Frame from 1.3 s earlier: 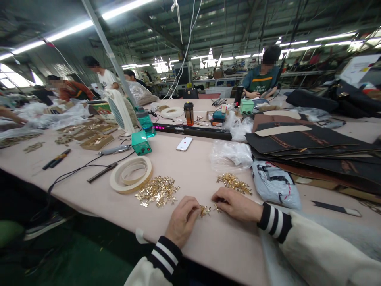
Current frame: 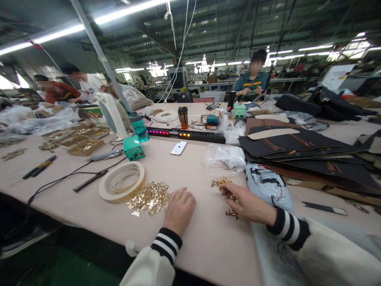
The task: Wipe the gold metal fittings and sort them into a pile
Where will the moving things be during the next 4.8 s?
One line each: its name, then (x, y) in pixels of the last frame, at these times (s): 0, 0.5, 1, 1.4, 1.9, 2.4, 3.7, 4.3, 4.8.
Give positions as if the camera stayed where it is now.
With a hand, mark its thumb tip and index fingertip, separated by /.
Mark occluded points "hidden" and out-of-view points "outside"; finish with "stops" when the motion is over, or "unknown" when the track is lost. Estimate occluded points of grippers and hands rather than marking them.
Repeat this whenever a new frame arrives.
bunch of gold metal fittings: (231, 213) (232, 210) (209, 216) (207, 216) (208, 217) (210, 214) hidden hidden hidden
left hand: (193, 202)/(195, 202) (184, 214)/(189, 210) (184, 214)/(188, 212) (183, 214)/(188, 212) (183, 214)/(188, 213) (208, 220)/(204, 200) (180, 207)/(186, 202) stops
right hand: (229, 201)/(219, 192) (235, 221)/(229, 203) (216, 232)/(202, 206) (217, 223)/(209, 210) (218, 207)/(219, 213) (225, 204)/(221, 206) (219, 220)/(200, 209) (229, 217)/(215, 202) (213, 192)/(209, 190)

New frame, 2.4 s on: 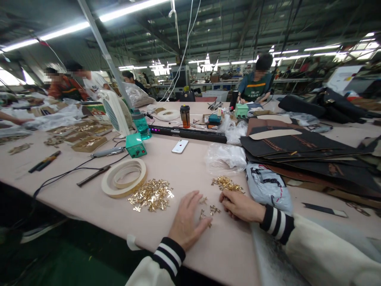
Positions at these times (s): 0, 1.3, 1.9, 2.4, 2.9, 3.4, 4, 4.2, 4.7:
bunch of gold metal fittings: hidden hidden hidden hidden hidden (226, 200) (226, 200) (226, 200) (221, 209)
left hand: (207, 217)/(204, 198) (180, 204)/(186, 199) (180, 204)/(186, 199) (179, 204)/(185, 199) (186, 206)/(188, 196) (189, 194)/(191, 195) (197, 200)/(203, 199) (176, 195)/(181, 191) (192, 206)/(197, 196)
right hand: (224, 202)/(221, 204) (218, 217)/(199, 206) (228, 215)/(215, 200) (213, 190)/(209, 189) (222, 206)/(211, 200) (241, 252)/(231, 242) (242, 209)/(235, 197) (240, 212)/(234, 193) (227, 220)/(214, 196)

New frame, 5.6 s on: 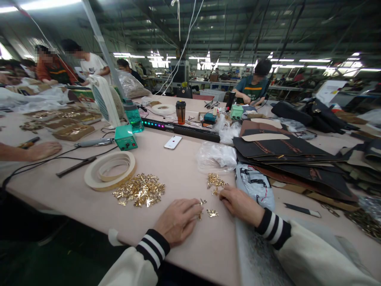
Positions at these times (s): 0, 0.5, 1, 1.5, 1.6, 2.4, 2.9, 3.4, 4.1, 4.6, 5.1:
left hand: (192, 220)/(203, 211) (194, 220)/(198, 211) (221, 223)/(221, 203) (179, 195)/(183, 193) (192, 206)/(196, 203) (205, 248)/(209, 238) (216, 239)/(216, 238) (207, 240)/(206, 239) (200, 230)/(205, 233) (207, 239)/(210, 239) (203, 232)/(206, 231)
right hand: (225, 199)/(222, 202) (221, 212)/(211, 208) (227, 207)/(216, 199) (222, 192)/(217, 184) (216, 193)/(212, 178) (245, 244)/(228, 212) (233, 217)/(221, 195) (220, 217)/(218, 216) (221, 218)/(216, 220) (223, 208)/(222, 212) (239, 226)/(230, 230)

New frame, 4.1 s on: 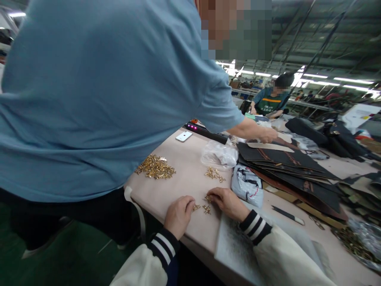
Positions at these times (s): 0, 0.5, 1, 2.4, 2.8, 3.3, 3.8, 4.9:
bunch of gold metal fittings: (204, 207) (204, 207) (204, 207) (205, 206) (205, 208) (205, 208) hidden (171, 184)
left hand: (192, 201)/(196, 205) (196, 207)/(199, 208) (194, 202)/(197, 204) (193, 196)/(197, 197) (192, 195)/(196, 197) (196, 195)/(197, 196) (198, 191)/(198, 193) (196, 209)/(199, 196)
right hand: (211, 197)/(206, 198) (214, 190)/(213, 193) (224, 205)/(216, 206) (220, 209)/(210, 209) (222, 209)/(212, 209) (223, 205)/(216, 202) (220, 201)/(218, 199) (215, 184)/(204, 179)

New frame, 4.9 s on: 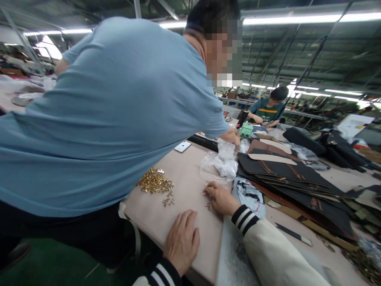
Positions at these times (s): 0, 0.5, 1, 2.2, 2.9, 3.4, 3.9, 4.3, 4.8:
bunch of gold metal fittings: (209, 205) (208, 213) (204, 217) (200, 219) (196, 221) (195, 222) (194, 222) (198, 226) hidden
left hand: (195, 229)/(198, 214) (211, 222)/(210, 202) (202, 216)/(206, 216) (194, 220)/(197, 211) (195, 212)/(197, 215) (192, 209)/(195, 212) (182, 212)/(186, 206) (202, 230)/(203, 214) (187, 196)/(188, 198)
right hand: (215, 200)/(203, 193) (218, 213)/(208, 206) (215, 202)/(209, 195) (217, 206)/(213, 206) (206, 213)/(203, 215) (208, 219)/(203, 216) (212, 221)/(205, 212) (224, 229)/(218, 227) (224, 231)/(218, 230)

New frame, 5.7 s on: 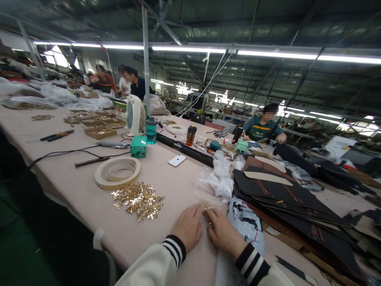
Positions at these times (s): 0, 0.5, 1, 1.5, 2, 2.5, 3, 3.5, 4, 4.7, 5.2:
bunch of gold metal fittings: (207, 209) (202, 232) (198, 236) (199, 240) (205, 245) hidden hidden hidden (167, 217) stops
left hand: (197, 226)/(205, 207) (190, 236)/(197, 233) (183, 244)/(187, 242) (175, 237)/(180, 231) (210, 257)/(210, 234) (174, 213)/(179, 210) (175, 216)/(181, 214) (175, 217)/(182, 213) (192, 216)/(199, 203) (193, 218)/(199, 204) (200, 218)/(203, 208)
right hand: (212, 229)/(204, 212) (213, 247)/(201, 225) (216, 251)/(210, 242) (212, 264)/(208, 229) (209, 240)/(206, 218) (199, 215)/(205, 197) (199, 205)/(198, 205) (200, 207)/(199, 210) (198, 214)/(198, 204) (203, 210)/(204, 206) (207, 190)/(209, 189)

